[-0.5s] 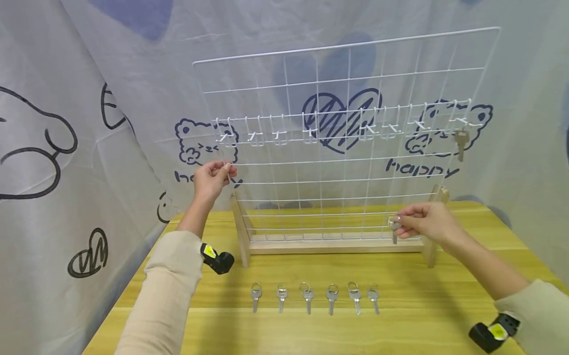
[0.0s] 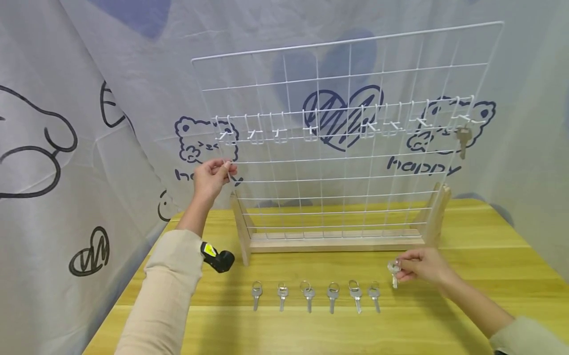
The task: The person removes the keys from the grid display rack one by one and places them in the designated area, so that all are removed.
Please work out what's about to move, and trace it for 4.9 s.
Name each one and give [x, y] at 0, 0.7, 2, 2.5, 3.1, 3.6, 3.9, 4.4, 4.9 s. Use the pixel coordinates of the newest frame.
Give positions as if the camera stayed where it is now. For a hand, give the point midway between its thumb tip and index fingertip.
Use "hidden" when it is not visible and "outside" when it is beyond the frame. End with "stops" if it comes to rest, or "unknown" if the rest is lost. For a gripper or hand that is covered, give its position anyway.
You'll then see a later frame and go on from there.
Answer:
silver key with ring: [394, 271] [395, 294] stops
right hand: [388, 259] [389, 281] [391, 282] [392, 280] [390, 280] [393, 265] [405, 225] [449, 162] [456, 132]

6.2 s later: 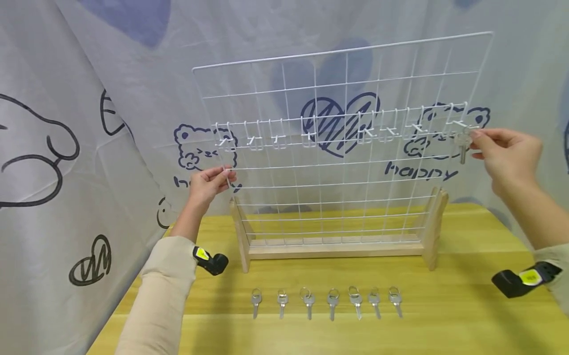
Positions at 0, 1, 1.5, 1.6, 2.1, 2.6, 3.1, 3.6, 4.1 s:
silver key with ring: [464, 144] [451, 176] [433, 221] [431, 229] [419, 282] [415, 301] stops
right hand: [461, 132] [448, 167] [427, 211] [423, 219] [415, 266] [411, 285] stops

